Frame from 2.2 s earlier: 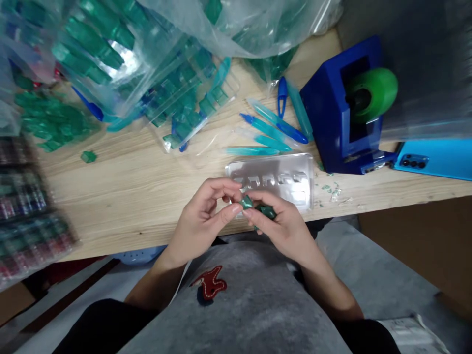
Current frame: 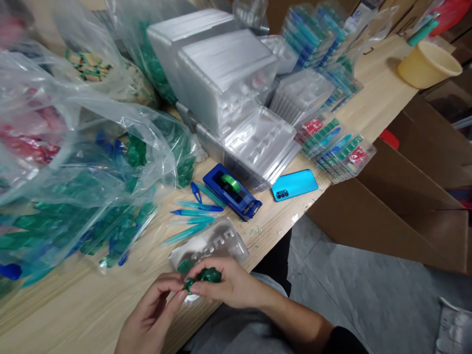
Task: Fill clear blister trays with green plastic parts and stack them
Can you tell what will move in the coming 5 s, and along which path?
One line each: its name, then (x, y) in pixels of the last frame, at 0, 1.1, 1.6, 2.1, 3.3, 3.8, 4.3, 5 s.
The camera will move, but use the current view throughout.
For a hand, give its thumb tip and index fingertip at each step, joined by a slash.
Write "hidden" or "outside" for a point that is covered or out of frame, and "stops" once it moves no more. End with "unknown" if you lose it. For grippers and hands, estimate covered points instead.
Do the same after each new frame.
handful of green plastic parts: (210, 276) (219, 263) (220, 262) (218, 265) (224, 259) (209, 254) (213, 251) (213, 253)
green plastic part: (189, 285) (181, 267) (185, 264) (179, 261) stops
green plastic part: hidden hidden hidden (201, 264) (211, 250) (198, 251) (202, 247) (202, 248)
left hand: (182, 294)/(179, 294) (169, 275)/(176, 259) (187, 276)/(189, 269) (193, 275)/(195, 276) (178, 269)/(182, 264) unknown
right hand: (183, 297)/(184, 291) (197, 269)/(198, 263) (201, 268)/(197, 258) (200, 270)/(193, 261) (215, 253)/(204, 247) (196, 254)/(190, 249) (200, 251)/(196, 244) (192, 258)/(189, 246)

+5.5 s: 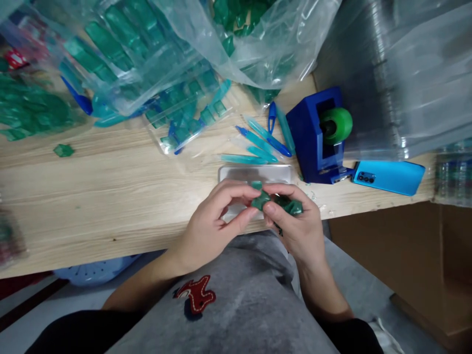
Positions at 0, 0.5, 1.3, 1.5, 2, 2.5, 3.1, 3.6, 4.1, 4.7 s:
handful of green plastic parts: (290, 206) (273, 219) (294, 209) (291, 215) (305, 210) (297, 197) (296, 208) (294, 221) (297, 221) (300, 221)
green plastic part: (260, 201) (245, 218) (247, 187) stops
green plastic part: hidden hidden hidden hidden (286, 199) (280, 186) (265, 185) (269, 186) (273, 187) (273, 187)
green plastic part: hidden hidden hidden hidden hidden hidden hidden (288, 205) (280, 204) (280, 201)
left hand: (253, 209)/(261, 196) (242, 220)/(243, 217) (247, 190)/(248, 184) (258, 197)/(265, 184) (278, 201)/(289, 196) (256, 189)/(263, 181) (255, 189)/(261, 181) (278, 206)/(289, 196) (273, 207)/(281, 198) (272, 205)/(279, 209)
right hand: (258, 201)/(261, 191) (243, 225)/(251, 213) (307, 180)/(279, 182) (319, 173)/(266, 184) (285, 204)/(279, 188) (278, 192)/(274, 181) (272, 189)/(263, 182) (319, 182)/(272, 161) (286, 210)/(280, 194) (273, 210)/(288, 191)

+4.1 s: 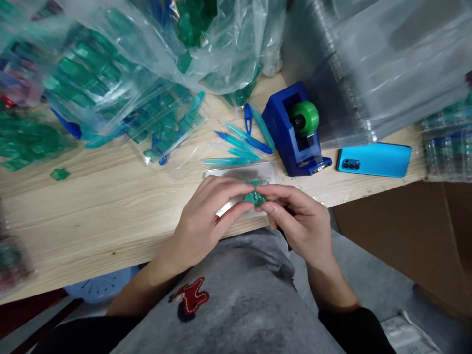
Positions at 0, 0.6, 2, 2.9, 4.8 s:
clear blister tray: (240, 183) (240, 183) (240, 183) (246, 200) (379, 52)
handful of green plastic parts: (273, 213) (276, 212) hidden hidden (453, 193)
green plastic part: (215, 189) (215, 189) (215, 189) (215, 194) (332, 58)
green plastic part: (242, 185) (242, 185) (242, 185) (244, 190) (385, 40)
green plastic part: (228, 188) (228, 188) (228, 188) (230, 194) (358, 49)
green plastic part: (254, 183) (254, 183) (254, 183) (262, 194) (411, 31)
green plastic part: (254, 199) (256, 196) (268, 181) (270, 187) (438, 19)
left hand: (249, 202)/(255, 193) (249, 200)/(257, 204) (240, 214)/(238, 219) (237, 221)/(244, 227) (190, 222)/(181, 225)
right hand: (259, 203)/(252, 189) (252, 206)/(260, 185) (284, 189)/(261, 180) (279, 193)/(272, 180) outside/(443, 113)

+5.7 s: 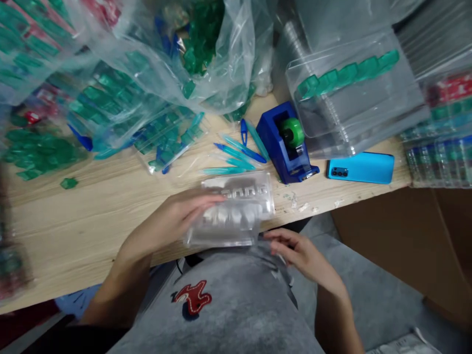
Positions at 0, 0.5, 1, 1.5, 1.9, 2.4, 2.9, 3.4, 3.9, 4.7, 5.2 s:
clear blister tray: (223, 218) (240, 202) (236, 193) stops
handful of green plastic parts: (336, 224) (305, 236) (279, 226) (258, 243) (250, 227) (242, 232) (237, 225) (237, 225) hidden hidden (263, 215)
green plastic part: hidden hidden (268, 213) (236, 208) (224, 225) (219, 235) (214, 229) (210, 226) (215, 213) (213, 198) (212, 196)
left hand: (213, 204)/(228, 199) (227, 180)/(236, 175) (241, 207)/(254, 193) (228, 210)/(242, 192) (220, 230)/(229, 216) (220, 236)/(213, 239) (215, 235)/(214, 230) (207, 228)/(205, 226) (213, 216)/(219, 211) (209, 196)/(214, 194) (214, 199)/(220, 192)
right hand: (269, 244)/(264, 241) (309, 203)/(303, 210) (297, 185)/(271, 186) (244, 213)/(238, 193) (225, 228)/(225, 224) (217, 240)/(216, 235) (211, 235)/(213, 224) (212, 227)/(210, 221) (228, 206)/(218, 208) (279, 192)/(273, 192) (272, 176)/(251, 177)

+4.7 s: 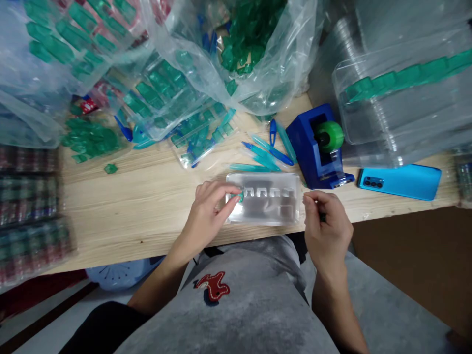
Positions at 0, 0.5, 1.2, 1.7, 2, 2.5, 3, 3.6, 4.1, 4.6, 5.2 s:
handful of green plastic parts: hidden (292, 221) hidden hidden hidden hidden (295, 232) (293, 236) (292, 240) hidden hidden
green plastic part: hidden (283, 208) (259, 208) (254, 211) (258, 214) (262, 221) (262, 227) (261, 246) (255, 235) (252, 237) (246, 223)
left hand: (235, 195)/(240, 194) (240, 199)/(246, 192) (256, 212)/(263, 198) (254, 214)/(268, 199) (254, 223)/(271, 194) (265, 220)/(256, 223) (262, 228)/(256, 223) (260, 245)/(251, 248) (252, 238)/(244, 242) (252, 230)/(246, 209) (236, 214)/(230, 206)
right hand: (307, 199)/(301, 198) (305, 181)/(281, 181) (270, 205)/(268, 206) (264, 215)/(254, 208) (265, 211)/(256, 212) (263, 221)/(259, 211) (265, 224)/(259, 225) (271, 245)/(274, 255) (261, 231)/(262, 237) (249, 247)/(254, 231) (247, 221)/(249, 213)

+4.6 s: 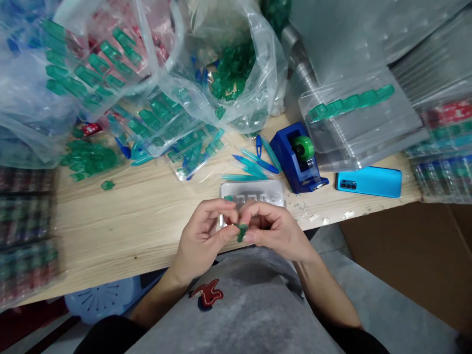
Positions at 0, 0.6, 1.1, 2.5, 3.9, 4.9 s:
green plastic part: (241, 232) (236, 222) (241, 228) (231, 226) hidden hidden
left hand: (241, 226)/(235, 209) (227, 215)/(222, 208) (235, 219)/(224, 217) (223, 218)/(223, 223) (122, 180)/(135, 176) (238, 229)/(241, 228)
right hand: (238, 239)/(243, 229) (237, 221)/(238, 214) (245, 229)/(255, 230) (241, 225)/(258, 213) (257, 175)/(234, 175) (249, 241)/(237, 224)

